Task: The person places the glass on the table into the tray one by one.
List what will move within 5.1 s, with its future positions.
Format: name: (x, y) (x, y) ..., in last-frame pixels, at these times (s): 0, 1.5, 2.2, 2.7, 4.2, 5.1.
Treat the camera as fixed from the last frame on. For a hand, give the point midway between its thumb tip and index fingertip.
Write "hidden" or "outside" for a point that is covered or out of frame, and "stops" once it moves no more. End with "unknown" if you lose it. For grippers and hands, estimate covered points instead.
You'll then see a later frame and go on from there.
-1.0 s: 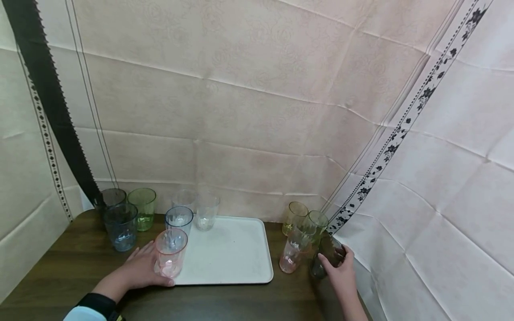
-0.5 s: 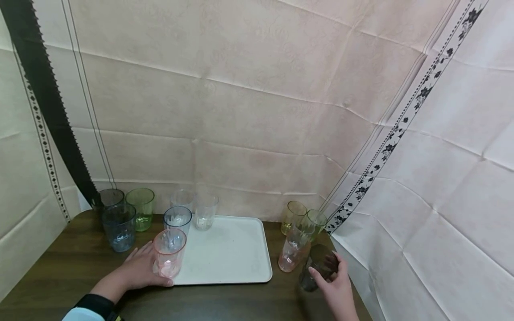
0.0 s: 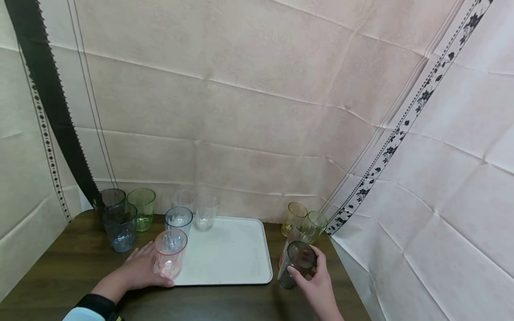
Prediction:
smoky gray glass: (296, 265) (214, 233) (206, 230) stops
right hand: (297, 255) (213, 223) (205, 220) (205, 221) (293, 268) (296, 243)

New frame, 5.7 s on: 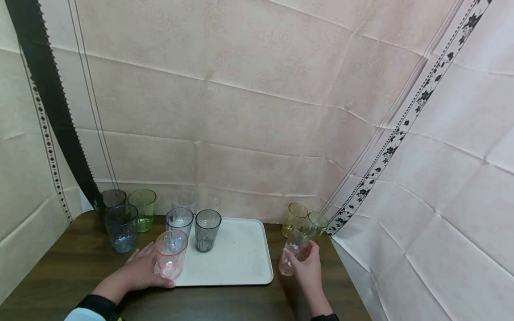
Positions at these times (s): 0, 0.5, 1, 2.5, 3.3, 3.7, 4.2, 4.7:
pink glass: (293, 255) (286, 254) (259, 253) (202, 256) stops
right hand: (295, 245) (286, 243) (258, 243) (199, 245) (223, 249) (256, 258) (288, 251) (304, 236)

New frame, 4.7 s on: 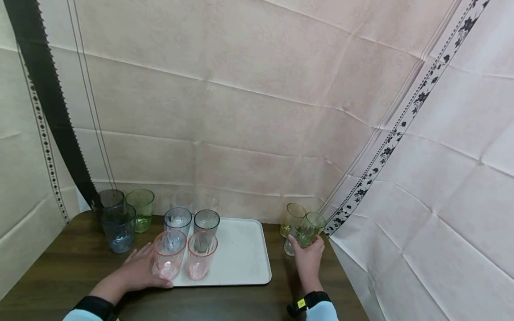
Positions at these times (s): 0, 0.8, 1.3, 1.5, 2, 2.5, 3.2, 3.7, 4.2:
clear glass: (297, 236) (296, 237) (292, 237) (288, 236) (262, 228) (244, 223) (230, 217) stops
right hand: (303, 236) (301, 231) (295, 230) (291, 229) (264, 221) (245, 215) (232, 207) stops

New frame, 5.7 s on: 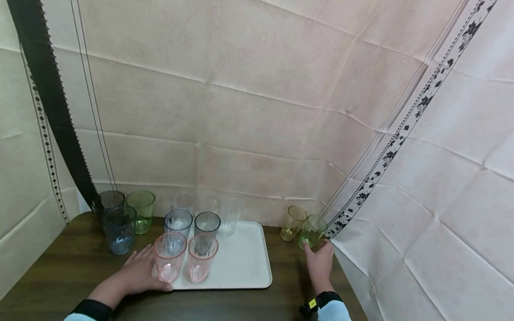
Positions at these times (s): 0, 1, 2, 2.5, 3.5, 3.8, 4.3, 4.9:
green glass: (312, 232) (311, 232) (304, 245) (290, 243) (238, 237) (232, 235) stops
right hand: (313, 241) (317, 224) (309, 235) (294, 233) (240, 227) (232, 225) stops

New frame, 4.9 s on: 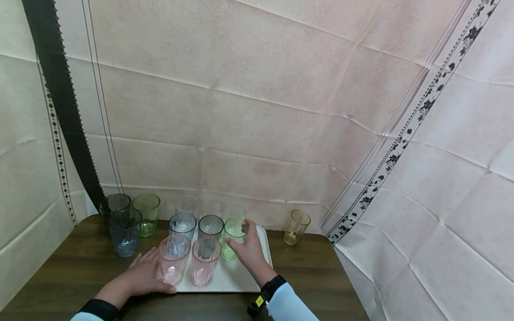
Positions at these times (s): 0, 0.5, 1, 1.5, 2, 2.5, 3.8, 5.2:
yellow glass: (296, 227) (296, 227) (296, 227) (296, 226) (296, 227) (295, 227) (288, 249) (235, 262)
right hand: (235, 228) (250, 231) (284, 239) (296, 229) (300, 218) (298, 218) (290, 237) (234, 251)

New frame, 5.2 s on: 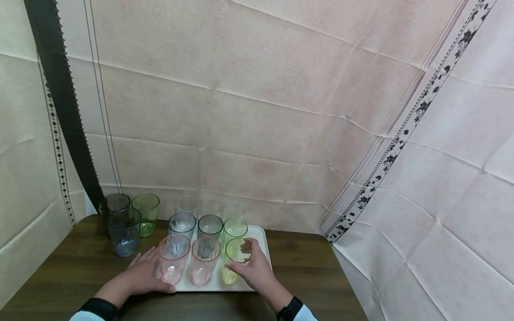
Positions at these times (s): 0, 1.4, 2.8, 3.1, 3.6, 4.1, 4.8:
blue glass: (125, 233) (125, 233) (123, 237) (125, 238) (169, 248) (218, 264) (229, 272)
right hand: (233, 251) (275, 264) (282, 272) (282, 268) (273, 256) (231, 262) (231, 268)

